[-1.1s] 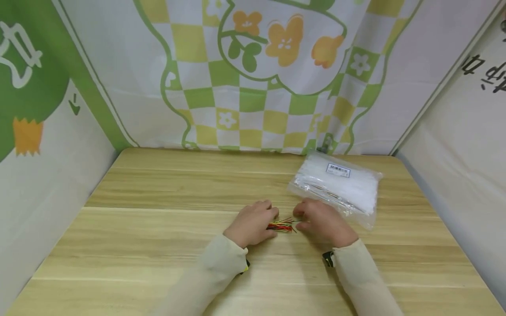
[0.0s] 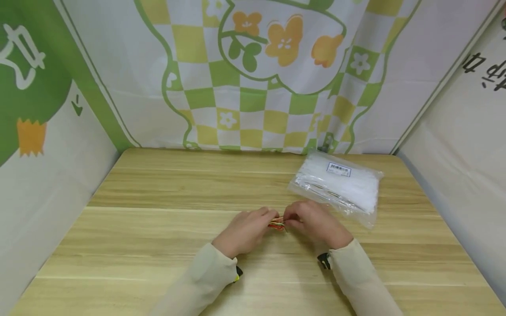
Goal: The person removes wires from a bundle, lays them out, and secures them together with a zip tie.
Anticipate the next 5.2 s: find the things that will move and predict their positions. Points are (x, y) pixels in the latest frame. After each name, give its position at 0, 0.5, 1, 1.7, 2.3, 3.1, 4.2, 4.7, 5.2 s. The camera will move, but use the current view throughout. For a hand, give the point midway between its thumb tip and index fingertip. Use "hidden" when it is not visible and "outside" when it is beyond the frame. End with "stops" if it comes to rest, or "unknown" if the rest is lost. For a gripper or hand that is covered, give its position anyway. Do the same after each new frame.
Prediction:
bundle of colored wires: (275, 224) (271, 226) (266, 224) (257, 220) (252, 216) (238, 209) stops
green wire: hidden hidden hidden (271, 219) (271, 214) (274, 205) (271, 216) (271, 212) (275, 207)
left hand: (265, 224) (265, 228) (257, 227) (248, 224) (245, 221) (231, 213) (233, 213) (234, 213) (237, 216)
right hand: (278, 222) (268, 219) (265, 220) (273, 217) (279, 213) (301, 202) (284, 217) (289, 213) (295, 204)

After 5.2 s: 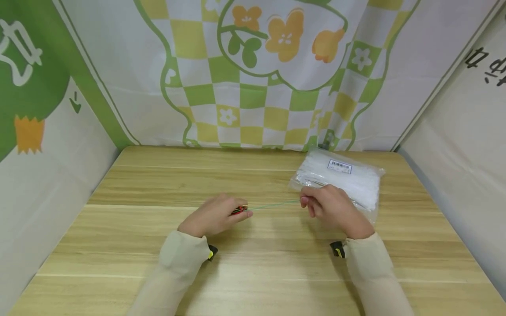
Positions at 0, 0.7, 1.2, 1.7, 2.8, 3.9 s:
bundle of colored wires: (239, 210) (239, 197) (241, 204) (233, 210) (198, 201) (221, 210)
green wire: (275, 205) (276, 200) (278, 199) (277, 204) (304, 199) (271, 207)
left hand: (237, 214) (237, 202) (240, 210) (232, 215) (201, 207) (222, 221)
right hand: (295, 201) (301, 199) (305, 196) (316, 194) (349, 193) (314, 198)

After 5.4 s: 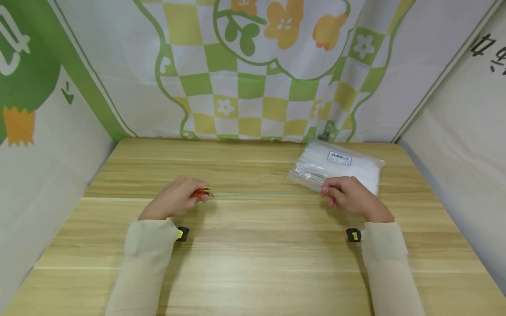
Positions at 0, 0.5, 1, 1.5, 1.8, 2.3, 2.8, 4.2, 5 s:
bundle of colored wires: (200, 192) (199, 198) (194, 197) (199, 195) (205, 195) (220, 201) (236, 208) (248, 218) (242, 214)
green wire: (266, 194) (264, 202) (262, 230) (261, 222) stops
left hand: (199, 199) (199, 206) (195, 203) (200, 202) (205, 202) (218, 204) (232, 211) (246, 221) (242, 218)
right hand: (316, 192) (309, 199) (305, 200) (302, 203) (300, 201) (295, 198) (273, 209) (259, 217) (269, 213)

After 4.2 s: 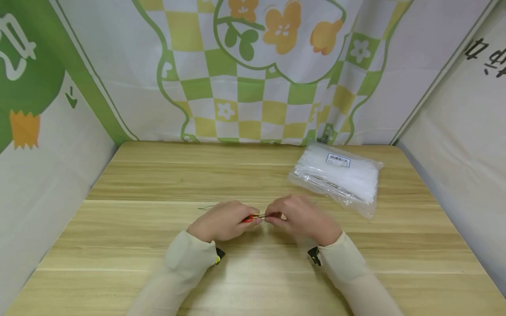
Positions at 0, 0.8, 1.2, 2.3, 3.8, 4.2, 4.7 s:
bundle of colored wires: (248, 219) (241, 215) (235, 211) (204, 189) (211, 201) (210, 202) (205, 204)
black wire: (260, 216) (264, 212) (262, 208) (258, 192) (266, 193) (269, 195) (267, 199)
left hand: (246, 222) (242, 219) (234, 215) (219, 189) (214, 206) (212, 210) (208, 215)
right hand: (259, 218) (268, 214) (271, 211) (294, 203) (311, 192) (318, 192) (317, 196)

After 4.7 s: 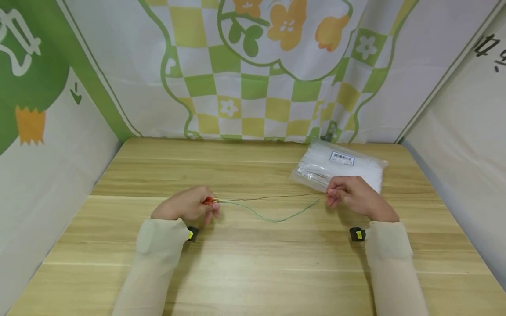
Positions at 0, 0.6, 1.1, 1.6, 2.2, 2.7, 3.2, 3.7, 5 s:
bundle of colored wires: (208, 201) (202, 201) (198, 202) (189, 200) (200, 194) (214, 197) (230, 202) (244, 209) (243, 207)
left hand: (211, 212) (202, 212) (199, 212) (192, 210) (200, 201) (213, 203) (227, 209) (241, 214) (246, 213)
right hand: (320, 195) (321, 198) (310, 203) (311, 206) (311, 197) (307, 194) (286, 202) (260, 212) (270, 211)

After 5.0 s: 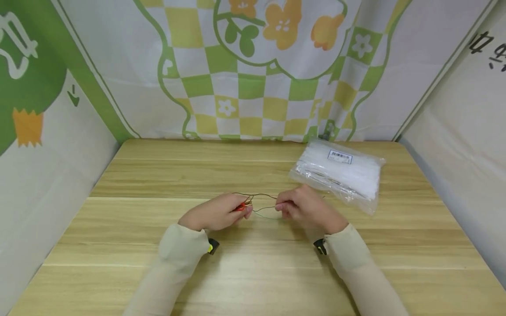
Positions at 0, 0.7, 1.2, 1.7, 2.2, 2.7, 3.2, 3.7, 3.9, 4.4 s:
bundle of colored wires: (241, 206) (225, 197) (223, 195) (226, 200) (224, 201) (213, 198) (209, 200) stops
black wire: (265, 207) (269, 193) (270, 191) (271, 197) (272, 196) (269, 196) (267, 198) stops
left hand: (244, 212) (231, 204) (228, 199) (228, 204) (228, 204) (215, 201) (207, 205) (200, 203) stops
right hand: (268, 209) (289, 195) (295, 195) (294, 198) (299, 195) (306, 197) (306, 197) (309, 197) (308, 199) (307, 204)

